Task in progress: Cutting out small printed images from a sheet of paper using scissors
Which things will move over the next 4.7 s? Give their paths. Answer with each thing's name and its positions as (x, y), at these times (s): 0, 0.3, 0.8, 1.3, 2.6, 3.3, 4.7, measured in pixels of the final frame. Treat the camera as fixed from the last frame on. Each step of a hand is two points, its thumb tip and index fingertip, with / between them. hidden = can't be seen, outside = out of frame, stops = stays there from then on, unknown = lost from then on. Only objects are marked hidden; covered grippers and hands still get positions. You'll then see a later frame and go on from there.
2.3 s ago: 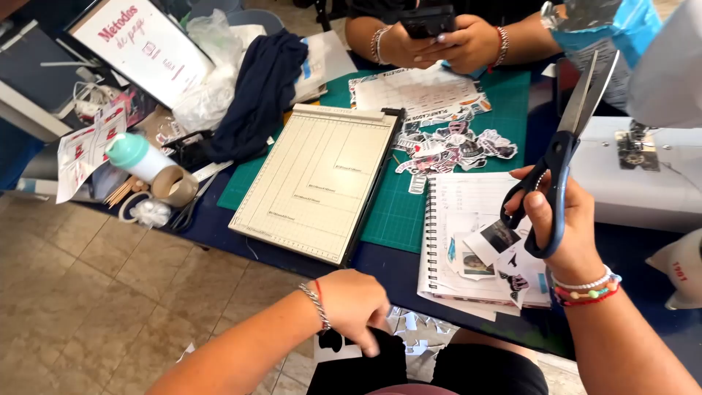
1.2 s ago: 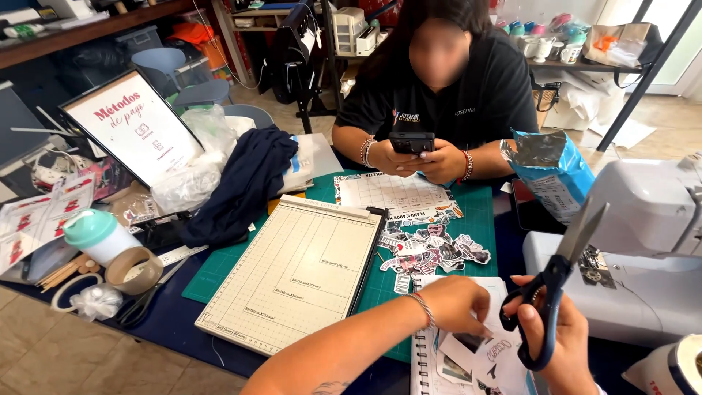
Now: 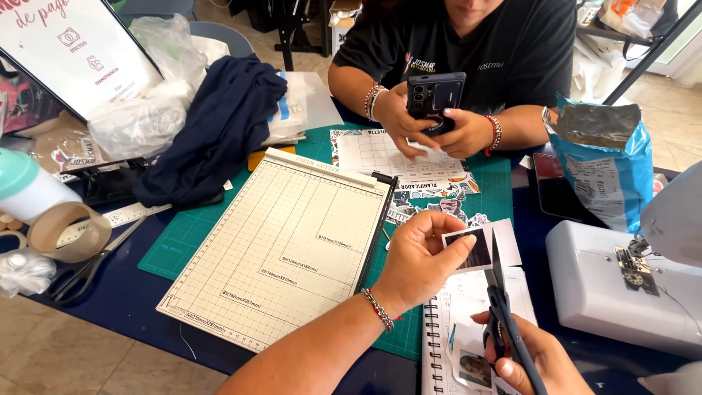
scissors with black and blue handles: (499, 298) (499, 300) (498, 298) (498, 300) (504, 304) (507, 304) (521, 305)
left hand: (471, 240)/(463, 232) (469, 239)/(462, 232) (468, 239)/(461, 231) (467, 238)/(460, 231) (477, 259)/(471, 221) (480, 263)/(473, 224) (466, 240)/(471, 221)
right hand: (500, 363)/(473, 324) (498, 363)/(473, 325) (494, 359)/(477, 330) (489, 354)/(481, 332) (507, 369)/(475, 324) (509, 366)/(476, 320) (507, 366)/(494, 332)

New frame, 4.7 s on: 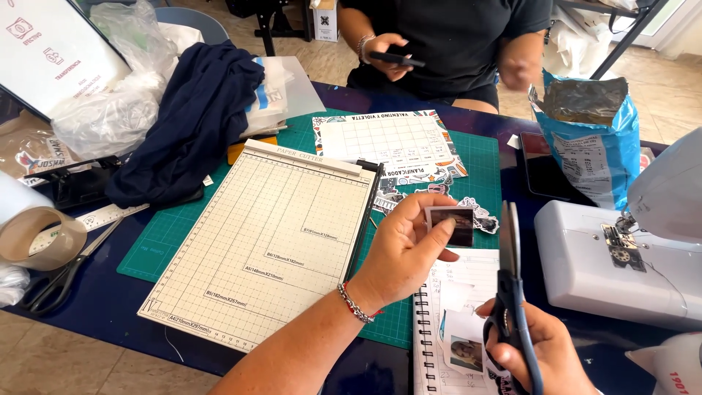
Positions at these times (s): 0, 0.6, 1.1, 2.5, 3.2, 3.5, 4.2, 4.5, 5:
scissors with black and blue handles: (510, 287) (488, 292) (488, 291) (486, 291) (490, 288) (503, 286) (490, 288) (492, 282) (487, 291)
dark rectangular photo sticker: (451, 227) (459, 242) (460, 244) (459, 243) (458, 242) (448, 232) (456, 239) stops
left hand: (451, 227)/(456, 207) (461, 238)/(465, 221) (462, 241)/(464, 224) (463, 240)/(465, 226) (462, 238)/(467, 221) (462, 238)/(447, 195) (467, 252)/(469, 225) (463, 246)/(464, 221) (462, 238)/(468, 214)
right hand: (497, 350)/(484, 316) (491, 358)/(459, 309) (488, 359)/(459, 308) (486, 355)/(458, 307) (475, 343)/(475, 325) (502, 354)/(469, 307) (495, 354)/(464, 308) (508, 344)/(461, 308) (494, 357)/(460, 307)

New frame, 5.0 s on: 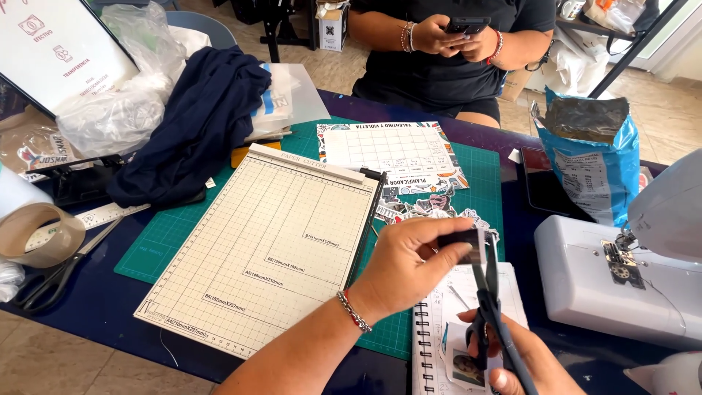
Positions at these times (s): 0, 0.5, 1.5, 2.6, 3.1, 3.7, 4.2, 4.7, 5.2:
scissors with black and blue handles: (488, 304) (489, 303) (490, 299) (553, 293) (547, 287) (553, 286) (582, 279) (572, 281) (594, 280)
dark rectangular photo sticker: (461, 247) (463, 255) (463, 252) (417, 243) (427, 243) hidden hidden (423, 235) (423, 235)
left hand: (466, 250)/(472, 226) (469, 258)/(477, 237) (469, 256)/(473, 229) (408, 285)/(405, 244) (393, 262)/(409, 257) (402, 248)/(431, 258) (440, 240)/(439, 251) outside (429, 254)/(442, 272)
right hand: (495, 371)/(461, 320) (493, 370)/(462, 316) (479, 354)/(475, 335) (540, 359)/(512, 325) (532, 345)/(508, 322) (534, 338)/(516, 319) (550, 321)/(535, 305) (540, 324)/(532, 305) (551, 317)/(552, 300)

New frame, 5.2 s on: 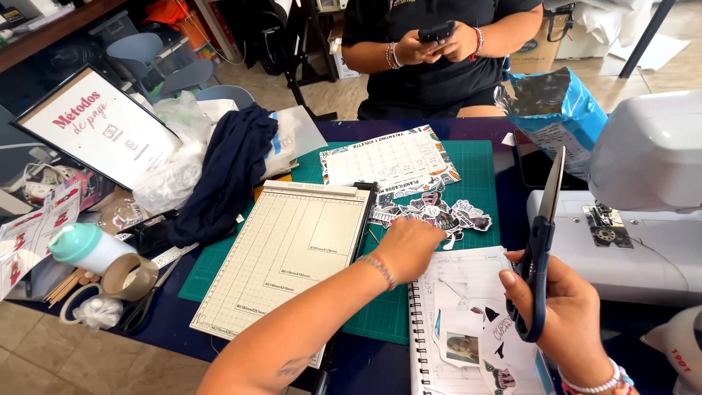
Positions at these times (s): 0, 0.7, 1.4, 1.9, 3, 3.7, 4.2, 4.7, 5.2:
scissors with black and blue handles: (540, 236) (538, 237) (534, 237) (533, 236) (525, 238) (506, 250) (499, 256) (481, 272) (544, 246)
white paper piece with blue printed design: (441, 321) (441, 321) (441, 321) (441, 321) (441, 321) (438, 283) (446, 298) (464, 331) (443, 259)
left hand: (411, 241)/(426, 255) (454, 245)/(443, 242) (453, 246)/(457, 238) (453, 242)/(452, 240) (464, 298)/(456, 278) (420, 257)/(427, 246) outside (447, 342)/(450, 342) (443, 240)/(451, 233)
right hand: (505, 276)/(508, 261) (505, 279)/(508, 262) (502, 279)/(507, 261) (501, 279)/(504, 261) (497, 275)/(503, 262) (472, 299)/(479, 265) (473, 314)/(470, 283) (468, 322)/(464, 290) (496, 284)/(509, 248)

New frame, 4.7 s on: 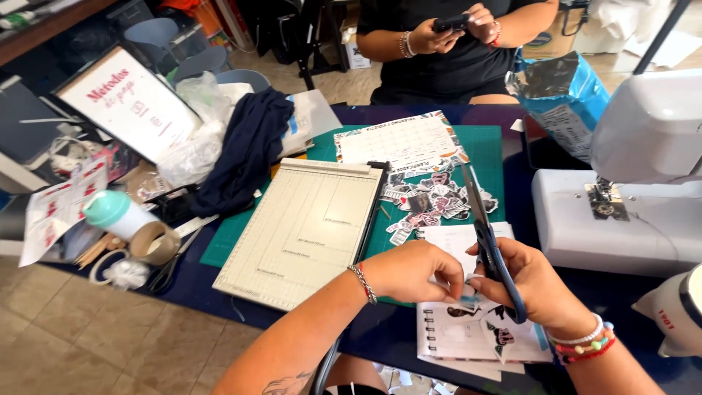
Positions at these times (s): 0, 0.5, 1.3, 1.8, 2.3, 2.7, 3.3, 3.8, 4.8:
scissors with black and blue handles: (486, 239) (545, 216) (494, 235) (468, 247) (463, 256) (465, 246) stops
white paper piece with blue printed design: (467, 296) (447, 227) (424, 186) (425, 181) (423, 169) (456, 210) (454, 213) (454, 211) (449, 206)
left hand: (452, 299)/(455, 300) (452, 207)/(459, 201) (400, 184)/(395, 174) (408, 192)/(401, 185) (399, 185)/(391, 182) (426, 208)/(420, 201) (428, 211)/(421, 205) (427, 209)/(423, 205) (422, 200)/(422, 202)
right hand: (472, 284)/(469, 256) (499, 250)/(513, 219) (477, 281)/(473, 240) (457, 301)/(463, 244) (458, 305)/(459, 256) (461, 288)/(452, 261) (462, 289)/(453, 263) (467, 293)/(457, 274) (459, 289)/(453, 269)

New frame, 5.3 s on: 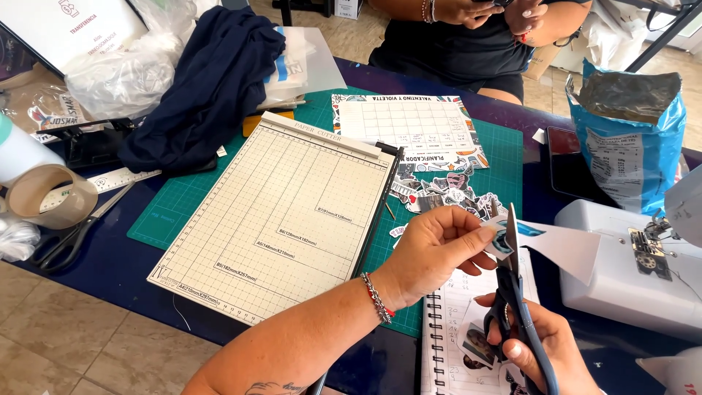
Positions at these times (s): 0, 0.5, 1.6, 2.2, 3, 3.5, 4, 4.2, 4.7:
white paper piece with blue printed design: (535, 237) (534, 223) (521, 211) (514, 212) (517, 230) stops
left hand: (492, 233)/(485, 240) (495, 241)/(491, 246) (489, 234)/(486, 243) (486, 230)/(484, 229) (496, 245)/(494, 248) (497, 247)/(495, 251) (495, 245)/(491, 248) (492, 244)/(489, 247) (490, 241)/(489, 242)

